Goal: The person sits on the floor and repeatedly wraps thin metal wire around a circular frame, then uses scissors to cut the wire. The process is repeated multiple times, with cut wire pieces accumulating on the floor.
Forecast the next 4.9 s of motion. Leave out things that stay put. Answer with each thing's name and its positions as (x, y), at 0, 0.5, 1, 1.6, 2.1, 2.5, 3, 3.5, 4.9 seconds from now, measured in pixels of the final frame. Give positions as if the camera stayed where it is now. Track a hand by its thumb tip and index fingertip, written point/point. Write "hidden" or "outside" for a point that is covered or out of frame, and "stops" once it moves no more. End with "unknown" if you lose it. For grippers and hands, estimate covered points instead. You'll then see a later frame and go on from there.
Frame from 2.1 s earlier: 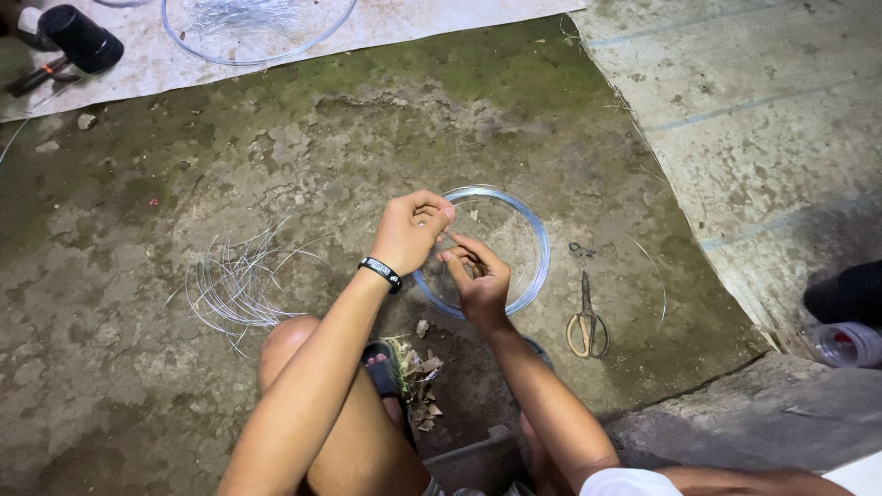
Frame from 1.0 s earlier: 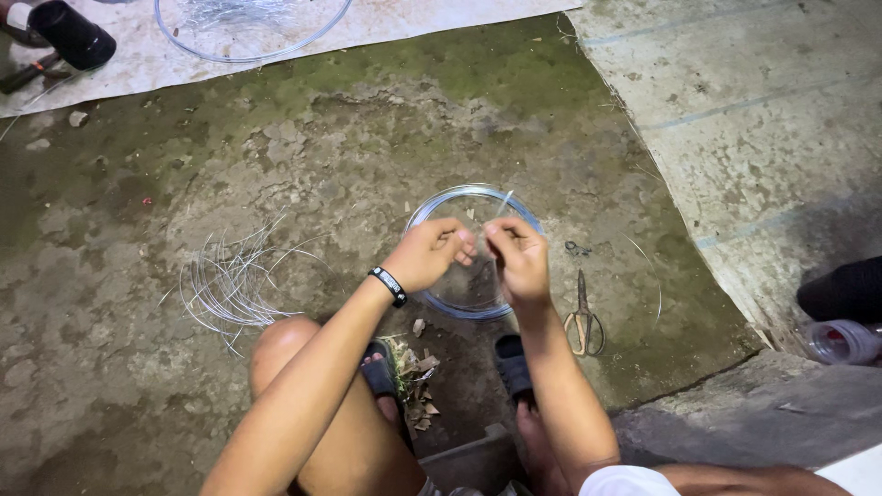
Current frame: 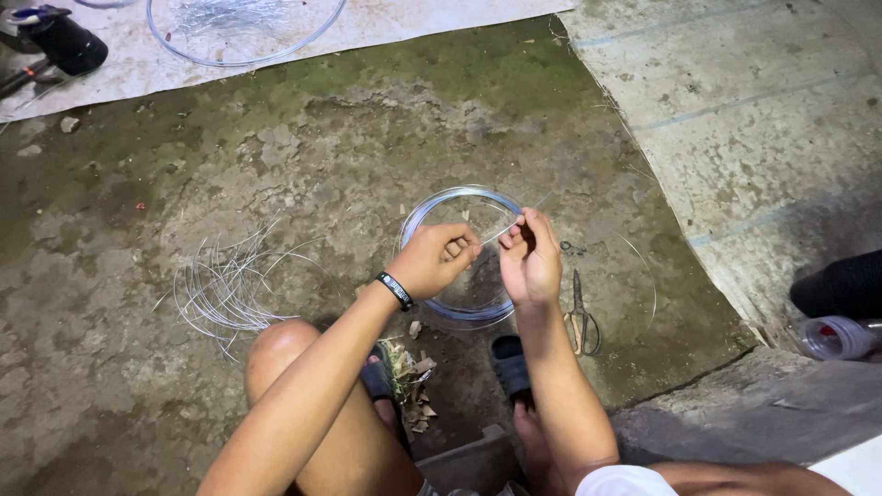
thin curved metal wire strand: (493, 236) (483, 226) (487, 232) (482, 227) (487, 228) (480, 231) (487, 236) (486, 228) (475, 260)
left hand: (477, 253)/(473, 253) (469, 237)/(470, 240) (474, 241)/(473, 244) (470, 236)/(470, 240) (471, 238)/(469, 241) (472, 241)/(469, 244) (473, 248)/(471, 251) (469, 240)/(467, 243) (454, 261)/(459, 261)
right hand: (535, 215)/(530, 213) (489, 227)/(485, 226) (516, 220)/(513, 222) (485, 228)/(482, 230) (518, 216)/(514, 218) (492, 226)/(490, 228) (502, 227)/(500, 231) (510, 220)/(506, 222) (499, 258)/(496, 248)

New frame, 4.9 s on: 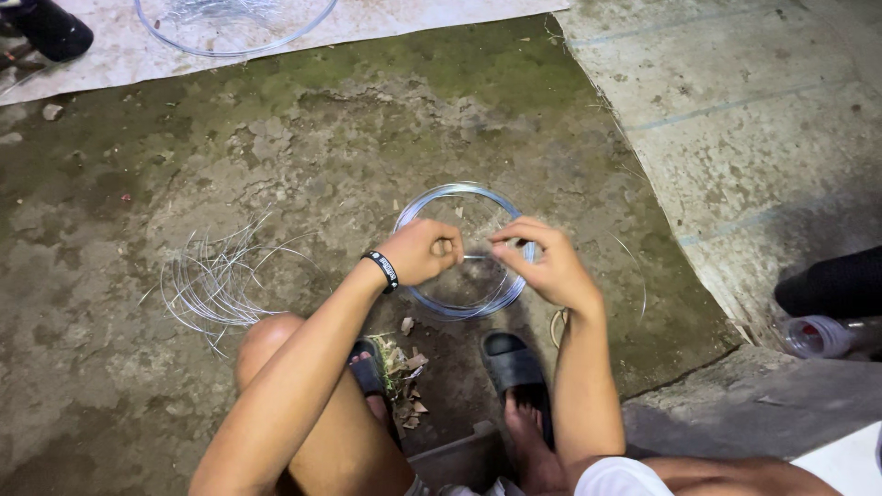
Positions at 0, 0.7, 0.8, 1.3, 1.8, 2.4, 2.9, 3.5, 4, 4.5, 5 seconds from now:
metal scissors with tan handles: (558, 325) (558, 325) (558, 325) (558, 325) (558, 325) (558, 325) (558, 325) (558, 325) (558, 325) (574, 311) (570, 312)
thin curved metal wire strand: (474, 256) (466, 264) (468, 264) (478, 222) (466, 215) (463, 215) (464, 215) (468, 212) (456, 199) (465, 205) (474, 224)
left hand: (453, 257)/(457, 257) (453, 266)/(457, 269) (456, 265)/(459, 257) (469, 227)/(466, 220) (467, 225)/(468, 225) (461, 220)/(462, 224) (465, 224)/(463, 224) (468, 224)/(467, 225) (451, 221)/(451, 223) (455, 227)/(455, 228) (460, 236)/(459, 240)
right hand: (498, 255)/(495, 244) (470, 275)/(470, 274) (471, 269)/(473, 270) (488, 227)/(487, 228) (475, 230)/(471, 231) (466, 235)/(462, 235) (467, 235)/(463, 234) (468, 238)/(462, 240) (524, 218)/(519, 222) (560, 335)/(582, 326) (560, 321)/(576, 323)

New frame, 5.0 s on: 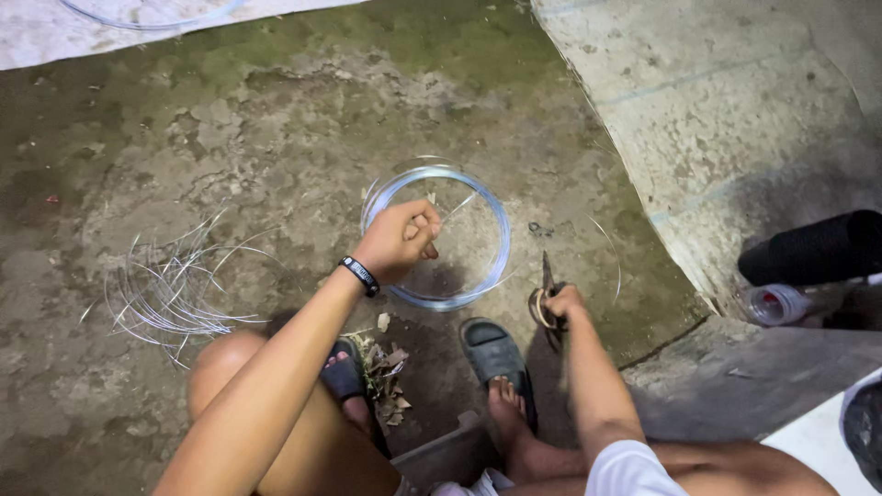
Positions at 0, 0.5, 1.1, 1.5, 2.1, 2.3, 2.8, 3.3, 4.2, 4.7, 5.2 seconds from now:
metal scissors with tan handles: (549, 292) (659, 178) (425, 250) (420, 253) (423, 246) (421, 248) (422, 247) (425, 247) (449, 235) (464, 234) (470, 235)
thin curved metal wire strand: (451, 212) (438, 213) (401, 201) (401, 211) (415, 230) (415, 231) (415, 229) (417, 230) (416, 229) (435, 234) (439, 231)
left hand: (437, 226)/(436, 230) (421, 224)/(420, 223) (385, 208)/(385, 211) (385, 217)/(388, 220) (404, 231)/(407, 236) (404, 231)/(407, 236) (401, 232)/(409, 236) (409, 230)/(409, 236) (409, 231)/(406, 235) (428, 237)/(425, 242) (433, 233)/(431, 237)
right hand: (536, 298)/(551, 298) (640, 173)/(649, 171) (435, 264)/(418, 251) (432, 283)/(418, 249) (432, 266)/(413, 235) (428, 264)/(412, 237) (425, 262)/(414, 236) (427, 260)/(420, 233) (439, 249)/(432, 240) (443, 234)/(445, 233) (448, 229)/(451, 228)

